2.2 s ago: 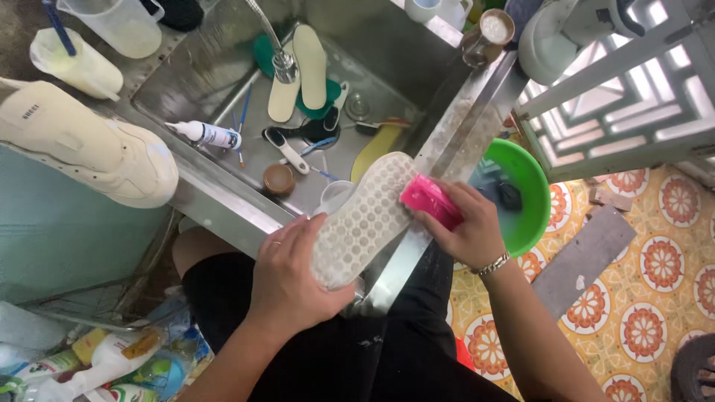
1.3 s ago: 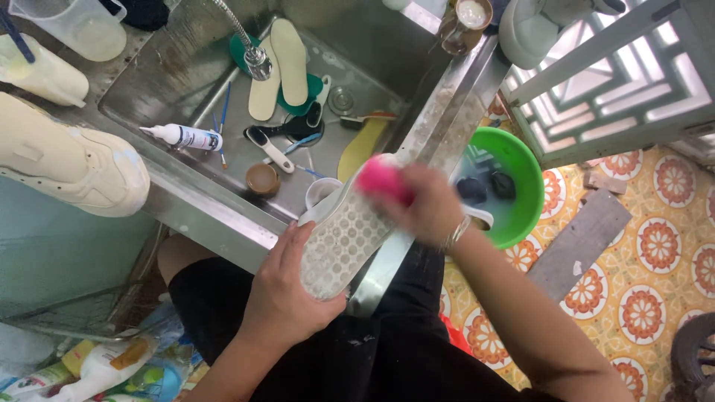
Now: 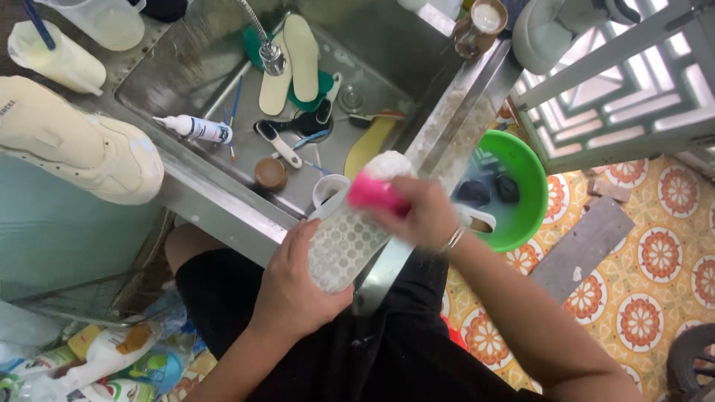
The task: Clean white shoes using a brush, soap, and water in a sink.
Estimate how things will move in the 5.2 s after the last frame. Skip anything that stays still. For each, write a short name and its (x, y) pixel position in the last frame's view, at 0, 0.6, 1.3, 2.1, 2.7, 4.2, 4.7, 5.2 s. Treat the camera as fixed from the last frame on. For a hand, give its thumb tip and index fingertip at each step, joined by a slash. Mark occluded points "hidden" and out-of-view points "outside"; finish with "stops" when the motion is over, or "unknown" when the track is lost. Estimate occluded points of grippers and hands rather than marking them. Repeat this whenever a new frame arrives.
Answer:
white sneaker with black lining: (355, 226) (356, 227) (356, 217) (359, 215) (358, 213) (349, 211) stops
pink scrub brush: (378, 195) (378, 202) (412, 185) (387, 226) (410, 212) (416, 159) (369, 214) (345, 230)
right hand: (379, 205)/(381, 188) (380, 206)/(387, 193) (400, 199)/(410, 185) (378, 234)/(390, 217) (398, 223)/(408, 210) (391, 177)/(411, 180) (356, 223)/(371, 206) (342, 245)/(359, 229)

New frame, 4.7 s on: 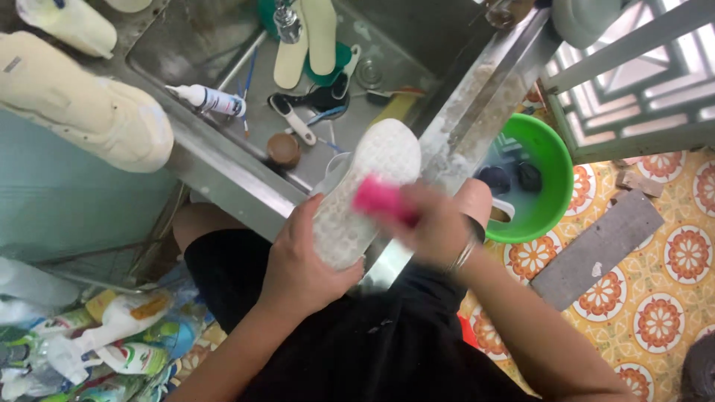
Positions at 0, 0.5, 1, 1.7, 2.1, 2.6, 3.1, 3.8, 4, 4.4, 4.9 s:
white sneaker with black lining: (364, 193) (362, 192) (352, 198) (351, 196) (355, 197) (354, 196) (347, 200) (358, 193) (358, 195) stops
pink scrub brush: (384, 201) (358, 216) (381, 176) (337, 226) (342, 232) (323, 246) (377, 183) (362, 259) (389, 216) (365, 270) (371, 228)
right hand: (370, 210)/(387, 194) (354, 231)/(373, 216) (364, 209)/(374, 194) (340, 246)/(348, 222) (346, 244)/(347, 222) (330, 252)/(336, 224) (359, 211)/(376, 198) (367, 258)/(375, 246) (376, 240)/(386, 228) (369, 267)/(373, 256) (367, 252)/(382, 241)

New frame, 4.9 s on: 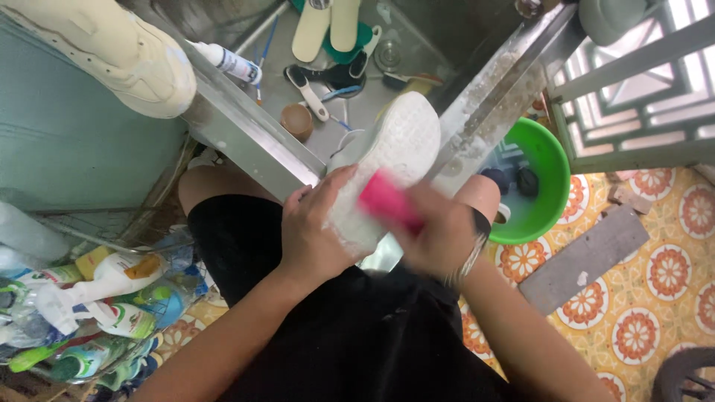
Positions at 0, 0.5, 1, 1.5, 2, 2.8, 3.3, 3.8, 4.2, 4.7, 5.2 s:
white sneaker with black lining: (381, 172) (378, 174) (383, 171) (383, 177) (384, 180) (384, 177) (383, 188) stops
pink scrub brush: (389, 201) (403, 192) (365, 248) (445, 173) (401, 227) (416, 182) (416, 173) (402, 181) (435, 149) (425, 166) (456, 124)
left hand: (375, 242)/(354, 167) (376, 247)/(344, 166) (376, 247)/(345, 167) (377, 246)/(349, 168) (374, 252)/(351, 171) (375, 250)/(352, 169) (365, 260)/(352, 177) (360, 266)/(348, 180) (358, 257)/(344, 178) (355, 261)/(346, 181) (359, 255)/(347, 177)
right hand: (383, 224)/(399, 214) (389, 220)/(391, 198) (377, 257)/(370, 226) (412, 197)/(421, 187) (400, 234)/(403, 217) (402, 206)/(411, 196) (405, 189)/(422, 184) (404, 182)/(421, 172) (425, 160)/(434, 153) (418, 171)/(428, 165) (432, 141)/(441, 132)

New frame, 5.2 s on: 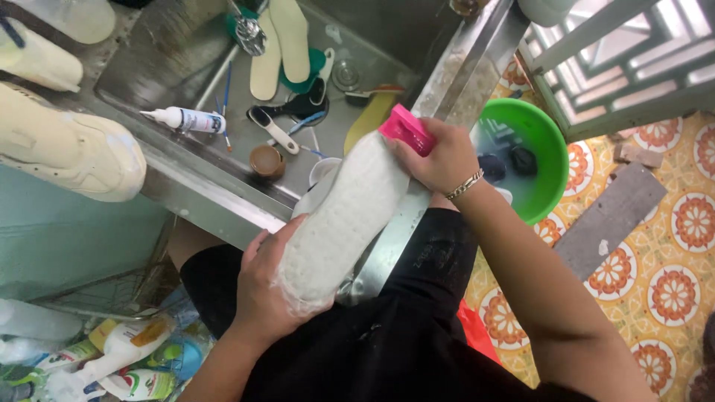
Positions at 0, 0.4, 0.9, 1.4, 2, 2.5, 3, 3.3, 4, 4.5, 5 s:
white sneaker with black lining: (341, 221) (337, 223) (340, 222) (337, 224) (340, 215) (348, 218) (347, 204) (344, 203) (340, 210) (341, 199) (334, 210)
pink scrub brush: (407, 132) (378, 141) (415, 144) (370, 221) (362, 244) (404, 190) (331, 263) (323, 255) (360, 187) (316, 282) (356, 213)
left hand: (335, 290)/(302, 218) (333, 293)/(302, 221) (337, 295)/(302, 224) (334, 298)/(301, 224) (339, 291)/(303, 219) (350, 297)/(308, 220) (350, 286)/(303, 216) (352, 285)/(300, 216) (351, 281)/(300, 214) (353, 286)/(302, 214) (346, 282)/(292, 211)
right hand: (385, 156)/(395, 143) (369, 165)/(389, 158) (395, 168)/(414, 162) (368, 216)/(386, 208) (360, 246)/(366, 224) (388, 200)/(405, 190) (335, 290)/(333, 270) (324, 278)/(326, 256) (357, 208)/(380, 197) (322, 307)/(296, 280) (350, 231)/(348, 211)

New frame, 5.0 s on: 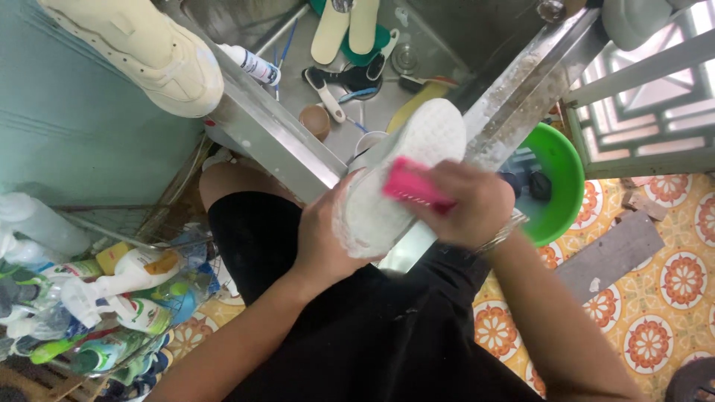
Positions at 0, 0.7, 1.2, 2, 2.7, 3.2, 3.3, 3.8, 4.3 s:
white sneaker with black lining: (398, 179) (395, 179) (397, 183) (389, 184) (388, 192) (394, 188) (390, 187) (395, 184) (397, 179)
pink scrub brush: (417, 186) (431, 181) (448, 190) (442, 140) (415, 159) (461, 119) (428, 154) (467, 162) (410, 216)
left hand: (390, 250)/(359, 170) (387, 252)/(359, 172) (386, 255)/(362, 178) (378, 250)/(359, 178) (378, 260)/(360, 182) (378, 257)/(360, 183) (379, 259)/(360, 180) (383, 252)/(363, 179) (387, 254)/(365, 174)
right hand: (405, 202)/(411, 183) (421, 196)/(440, 192) (432, 203)/(434, 185) (429, 151)/(442, 159) (406, 175)/(421, 164) (447, 129)/(464, 128) (419, 168)/(437, 168) (452, 168)/(468, 170) (399, 235)/(408, 209)

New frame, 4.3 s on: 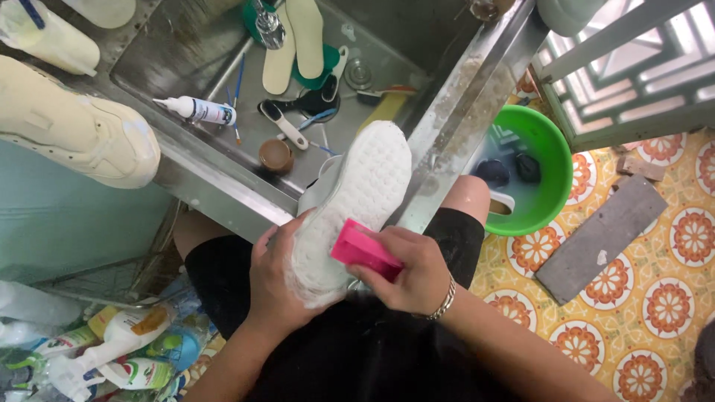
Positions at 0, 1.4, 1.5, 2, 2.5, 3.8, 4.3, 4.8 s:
white sneaker with black lining: (349, 212) (297, 183) (297, 184) (312, 187) (311, 192) (332, 193) (321, 242) (316, 252)
pink scrub brush: (365, 250) outside outside (412, 173) (376, 198) (365, 224) (415, 201) (392, 232)
left hand: (350, 290)/(312, 214) (311, 252)/(300, 219) (306, 257)/(303, 221) (314, 257)/(267, 176) (318, 261)/(281, 175) (344, 264)/(316, 179) (308, 312)/(309, 225) (297, 326)/(310, 241)
right hand: (356, 273)/(362, 242) outside outside (406, 195)/(414, 158) (361, 225)/(373, 215) (356, 242)/(363, 223) (393, 229)/(407, 220) (379, 243)/(390, 221)

